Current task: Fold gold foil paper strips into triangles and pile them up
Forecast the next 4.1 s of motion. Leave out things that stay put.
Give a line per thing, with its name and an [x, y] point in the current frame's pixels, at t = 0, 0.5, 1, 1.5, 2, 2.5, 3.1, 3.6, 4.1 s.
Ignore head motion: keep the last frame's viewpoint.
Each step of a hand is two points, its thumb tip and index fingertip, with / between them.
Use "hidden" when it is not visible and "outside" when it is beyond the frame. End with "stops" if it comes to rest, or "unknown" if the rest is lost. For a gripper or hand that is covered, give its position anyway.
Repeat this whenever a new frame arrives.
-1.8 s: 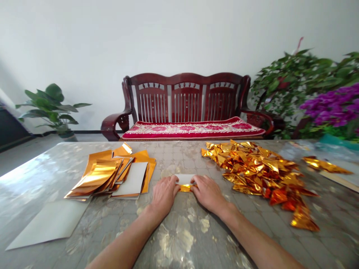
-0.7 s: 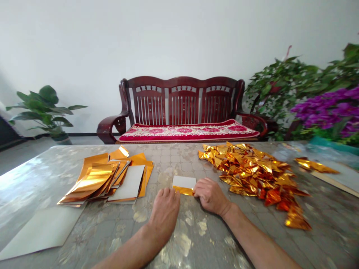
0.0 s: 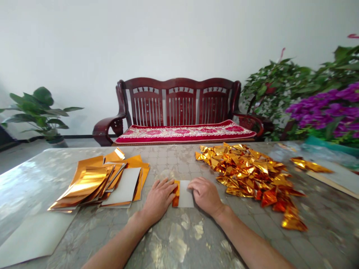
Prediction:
right hand: [198, 189]/[189, 190] [211, 175]/[210, 164] [211, 173]/[211, 163] [207, 170]/[209, 161] [231, 160]/[225, 156] [237, 160]/[229, 158] [242, 158]/[239, 153] [247, 156]/[245, 155] [265, 161]/[266, 160]

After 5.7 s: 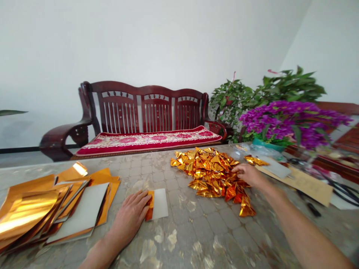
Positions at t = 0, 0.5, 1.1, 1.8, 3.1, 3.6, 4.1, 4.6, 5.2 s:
right hand: [240, 175]/[232, 171] [238, 177]/[234, 176] [235, 170]/[231, 169] [230, 177]/[222, 177] [223, 166]/[219, 168] [221, 164]/[220, 166] [220, 158]/[221, 162] [194, 163]/[191, 161] [192, 167]/[188, 166]

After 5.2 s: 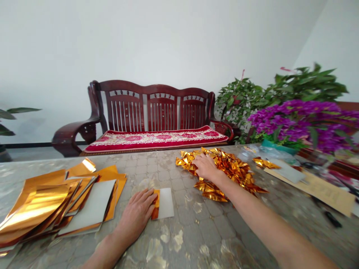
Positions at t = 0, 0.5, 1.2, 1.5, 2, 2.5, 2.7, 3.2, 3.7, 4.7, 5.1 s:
right hand: [198, 168]/[194, 166] [201, 164]/[197, 166] [204, 160]/[198, 159] [192, 170]/[190, 168] [204, 162]/[201, 161] [202, 153]/[204, 152] [201, 153]/[203, 152] [199, 154]/[202, 155] [199, 154]/[202, 153] [197, 153]/[201, 151] [197, 158]/[197, 155]

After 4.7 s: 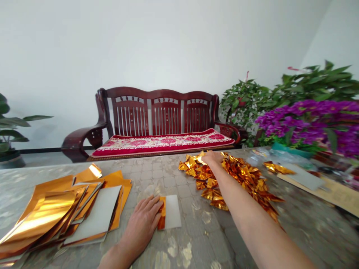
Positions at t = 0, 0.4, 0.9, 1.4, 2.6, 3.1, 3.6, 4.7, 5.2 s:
right hand: [204, 158]/[208, 156] [204, 162]/[203, 160] [231, 155]/[231, 154] [239, 170]/[239, 168] [230, 166]/[229, 166] [243, 162]/[239, 160] [249, 176]/[248, 176] unknown

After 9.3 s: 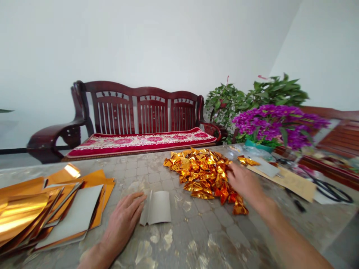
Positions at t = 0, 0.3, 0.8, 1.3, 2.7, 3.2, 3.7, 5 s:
folded gold foil triangle: hidden [174, 191] [149, 202] [146, 198] [144, 203] [144, 203] [145, 200] [143, 199]
left hand: [143, 206]/[148, 198] [148, 207]/[148, 193] [142, 201]/[147, 201] [140, 198]/[143, 197] [143, 199]/[137, 206] [143, 200]/[136, 209] [143, 199]/[137, 199] [141, 195]/[138, 200]
right hand: [229, 172]/[227, 171] [184, 190]/[179, 189] [160, 199]/[157, 200] [151, 196]/[150, 196] [147, 197]/[151, 200] [147, 197]/[151, 202] [148, 198]/[155, 196] [147, 199]/[148, 196]

